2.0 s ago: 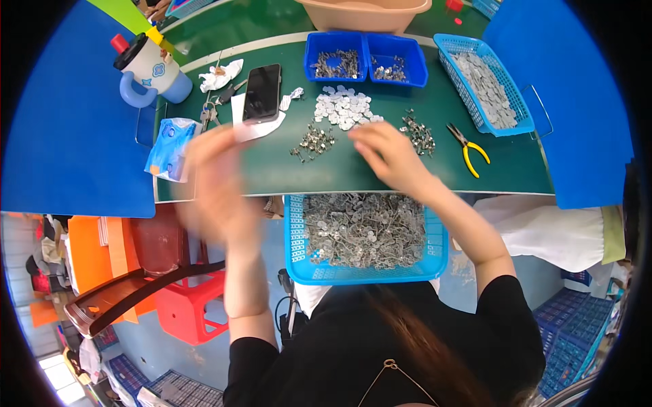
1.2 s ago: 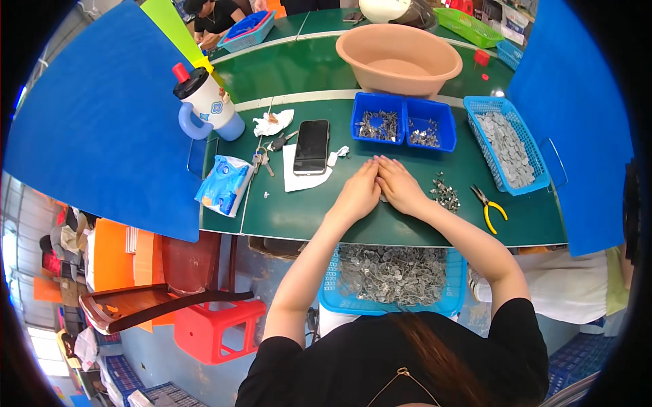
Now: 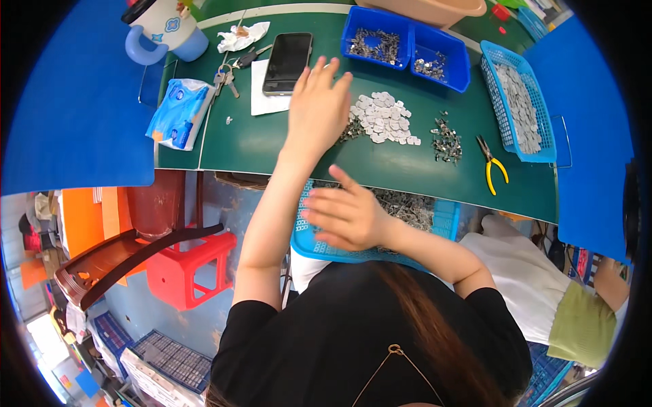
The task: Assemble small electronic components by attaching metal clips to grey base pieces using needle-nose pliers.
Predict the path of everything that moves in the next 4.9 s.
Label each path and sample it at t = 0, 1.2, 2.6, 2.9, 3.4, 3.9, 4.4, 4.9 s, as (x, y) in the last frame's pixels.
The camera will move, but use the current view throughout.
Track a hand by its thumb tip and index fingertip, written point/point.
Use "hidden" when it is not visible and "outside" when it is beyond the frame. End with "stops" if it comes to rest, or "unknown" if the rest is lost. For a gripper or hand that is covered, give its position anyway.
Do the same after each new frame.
grey base piece: hidden (326, 174) (389, 154) (404, 152) (414, 153) (395, 162) (394, 160) (407, 155)
left hand: (344, 96)/(348, 76) (320, 176)/(329, 160) (381, 158)/(381, 143) (402, 162)/(400, 143) (408, 168)/(407, 148) (388, 163)/(387, 154) (388, 164)/(385, 153) (401, 163)/(396, 145)
right hand: (323, 223)/(313, 200) (342, 168)/(337, 158) (405, 156)/(403, 149) (408, 160)/(409, 153) (418, 164)/(421, 154) (433, 164)/(427, 147) (437, 132)/(438, 129) (420, 165)/(424, 158)

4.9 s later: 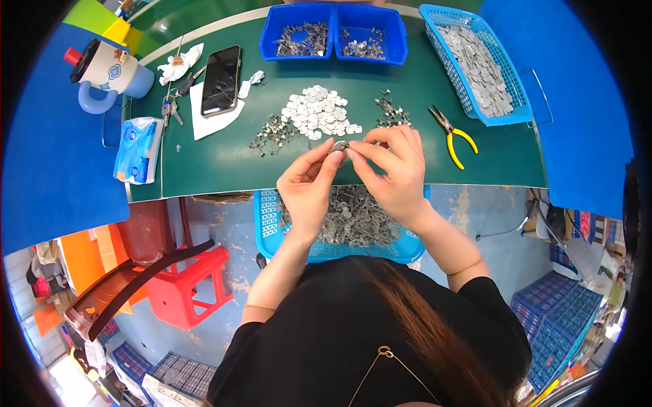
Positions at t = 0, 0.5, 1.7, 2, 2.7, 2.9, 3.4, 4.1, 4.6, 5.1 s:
yellow-handled needle-nose pliers: (452, 133) (452, 133) (399, 164) (394, 166) (395, 171) (393, 174) (396, 180) (403, 184) (406, 191) (407, 199)
grey base piece: (340, 147) (343, 145) (344, 162) (343, 165) (339, 175) (340, 175) (342, 179) (346, 183) (357, 188) (356, 195)
small metal clip: (346, 147) (346, 144) (347, 162) (346, 165) (342, 175) (343, 175) (344, 178) (348, 183) hidden hidden
left hand: (337, 156)/(330, 138) (339, 157)/(335, 142) (340, 170)/(336, 162) (337, 171)/(336, 164) (338, 184)/(329, 176) (340, 185)/(333, 179) (340, 187)/(338, 182) (343, 189)/(337, 184) (351, 198)/(346, 193) (350, 205)/(346, 202)
right hand: (357, 154)/(356, 146) (358, 154)/(358, 146) (400, 170)/(399, 146) (399, 172)/(396, 149) (405, 177)/(400, 152) (401, 181)/(396, 156) (402, 182)/(398, 164) (407, 185)/(407, 170) (411, 189)/(408, 180) (413, 196)/(412, 184)

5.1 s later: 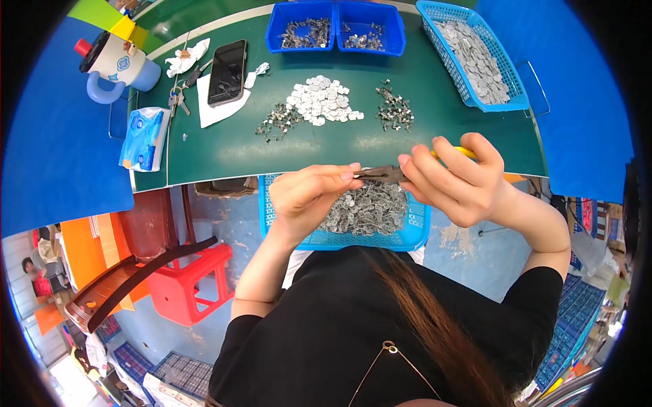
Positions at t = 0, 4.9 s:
yellow-handled needle-nose pliers: (410, 173) (455, 119)

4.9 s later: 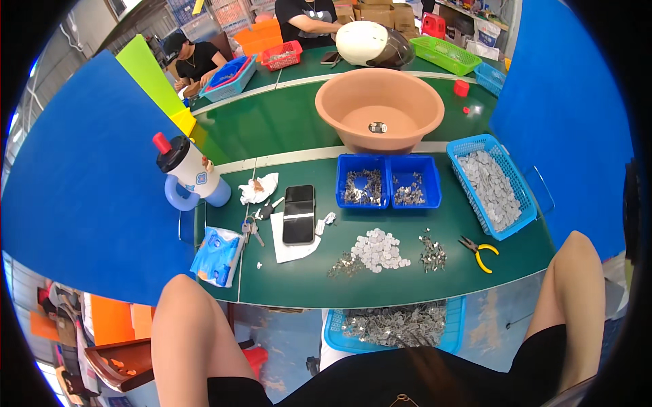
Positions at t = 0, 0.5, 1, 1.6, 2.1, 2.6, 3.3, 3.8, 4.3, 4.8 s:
grey base piece: hidden hidden hidden hidden hidden hidden (355, 283) (382, 278) (386, 277) (388, 282)
left hand: outside (383, 358)/(390, 342) (371, 367)/(383, 357) (375, 353)/(382, 346) (364, 311)/(368, 305) (343, 299)/(344, 295) (349, 287)/(347, 277) (378, 284)/(378, 271) (383, 287)/(384, 273) (384, 289)/(384, 275)

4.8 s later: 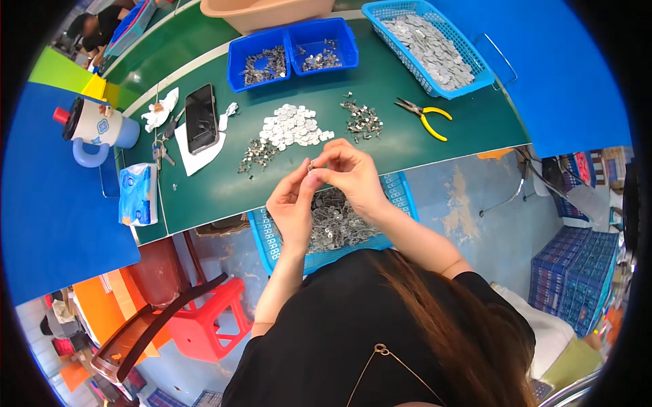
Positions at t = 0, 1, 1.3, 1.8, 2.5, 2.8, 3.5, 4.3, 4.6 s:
yellow-handled needle-nose pliers: (423, 114) (423, 114) (423, 114) (423, 114) (423, 114) (423, 114) (421, 112) (365, 142) (349, 135)
grey base piece: (311, 167) (316, 174) (320, 173) (322, 173) (324, 173) (327, 173) (312, 172) (299, 163) (292, 150)
small metal clip: hidden hidden hidden (376, 172) (327, 173) (328, 174) (314, 173) (301, 162) (296, 150)
right hand: (315, 173)/(317, 165) (377, 138)/(382, 129) (379, 145)/(383, 135) (382, 180)/(377, 170) (337, 172)/(331, 165) (337, 171)/(331, 165) (410, 117)/(425, 105) (366, 146)/(370, 128) (357, 144)/(349, 116)

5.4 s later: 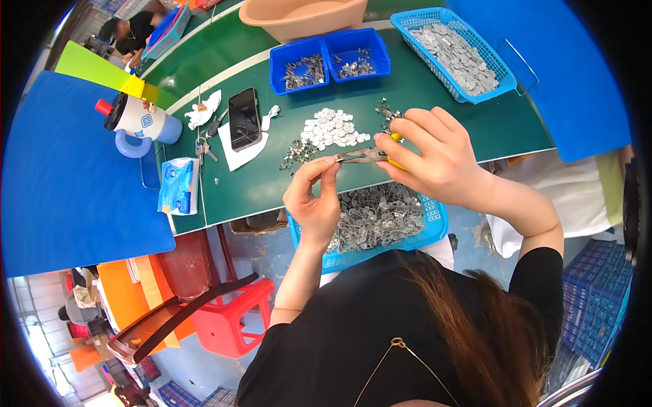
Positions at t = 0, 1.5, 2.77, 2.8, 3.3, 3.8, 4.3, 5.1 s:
yellow-handled needle-nose pliers: (387, 155) (395, 170) (431, 120) stops
grey base piece: (338, 160) (344, 173) hidden hidden hidden hidden hidden hidden
grey base piece: hidden hidden hidden hidden (288, 194) (283, 186) (272, 186) (298, 165)
small metal clip: (340, 160) (346, 173) hidden hidden hidden hidden hidden hidden
left hand: (333, 165)/(330, 161) (344, 180)/(340, 174) (380, 170)/(372, 153) (378, 176)/(371, 160) (292, 196)/(286, 185) (280, 186)/(276, 179) (269, 187)/(266, 181) (296, 170)/(294, 160)
right hand: (394, 161)/(386, 138) (403, 174)/(395, 153) (426, 125)/(428, 110) (419, 130)/(419, 115) (311, 169)/(301, 165) (302, 175)/(301, 169) (298, 173)/(295, 169) (310, 165)/(300, 157)

